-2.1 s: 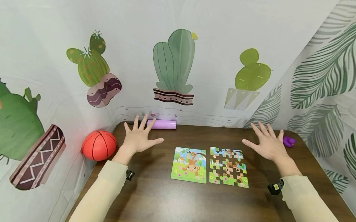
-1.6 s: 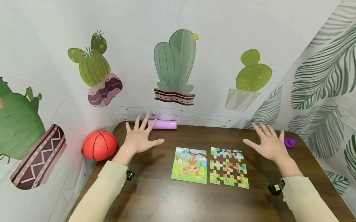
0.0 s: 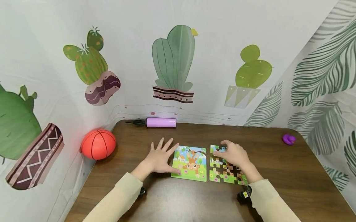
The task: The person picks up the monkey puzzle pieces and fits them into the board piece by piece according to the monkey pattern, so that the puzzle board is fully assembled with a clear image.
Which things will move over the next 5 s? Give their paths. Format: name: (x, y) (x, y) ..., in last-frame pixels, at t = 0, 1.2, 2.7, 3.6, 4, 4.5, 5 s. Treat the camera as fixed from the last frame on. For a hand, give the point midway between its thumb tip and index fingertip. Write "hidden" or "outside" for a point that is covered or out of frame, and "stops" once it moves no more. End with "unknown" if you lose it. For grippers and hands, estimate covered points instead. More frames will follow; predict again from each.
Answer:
puzzle corner piece with sky and leaves: (215, 149) (215, 148) (203, 147) (181, 149) stops
right hand: (218, 148) (217, 149) (207, 146) (184, 151) (188, 150) (212, 147) (231, 149)

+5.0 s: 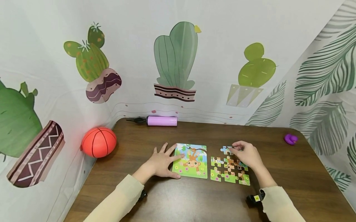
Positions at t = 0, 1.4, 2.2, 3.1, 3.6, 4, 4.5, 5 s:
puzzle edge piece with monkey tail: (226, 150) (226, 149) (227, 149) (226, 149) (226, 148) (226, 149) (222, 146) (202, 148)
right hand: (232, 148) (229, 150) (230, 150) (230, 150) (230, 149) (230, 148) (226, 144) (207, 145)

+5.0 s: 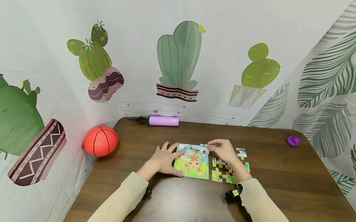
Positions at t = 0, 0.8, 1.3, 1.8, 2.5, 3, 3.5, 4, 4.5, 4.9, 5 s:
puzzle edge piece with monkey tail: (204, 149) (192, 150) (191, 150) (192, 149) stops
right hand: (208, 146) (196, 149) (196, 149) (201, 148) (222, 146) (241, 148) (242, 151) stops

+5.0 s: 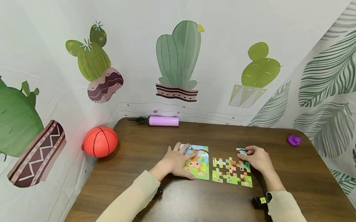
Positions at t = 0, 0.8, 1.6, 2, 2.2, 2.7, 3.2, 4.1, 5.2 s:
puzzle corner piece with branch: (241, 152) (242, 152) (237, 149) (223, 149) (215, 150) (204, 151) stops
right hand: (243, 153) (245, 152) (242, 146) (227, 146) (220, 147) (208, 149) (206, 149) (206, 150) (222, 157)

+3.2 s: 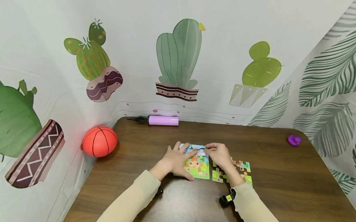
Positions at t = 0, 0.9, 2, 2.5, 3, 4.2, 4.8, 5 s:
left hand: (197, 165) (197, 164) (190, 163) (181, 167) (182, 167) (182, 167) (179, 165) unknown
right hand: (206, 148) (206, 150) (222, 157) (223, 164) stops

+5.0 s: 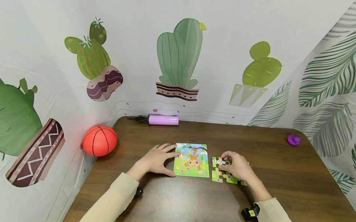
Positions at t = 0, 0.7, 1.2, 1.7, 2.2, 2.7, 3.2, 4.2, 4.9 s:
puzzle edge piece with house: (218, 162) (218, 162) (217, 160) (209, 154) (192, 153) (183, 158) stops
right hand: (221, 164) (221, 163) (221, 161) (213, 156) (195, 157) (186, 157) (185, 156) (188, 161) (187, 162)

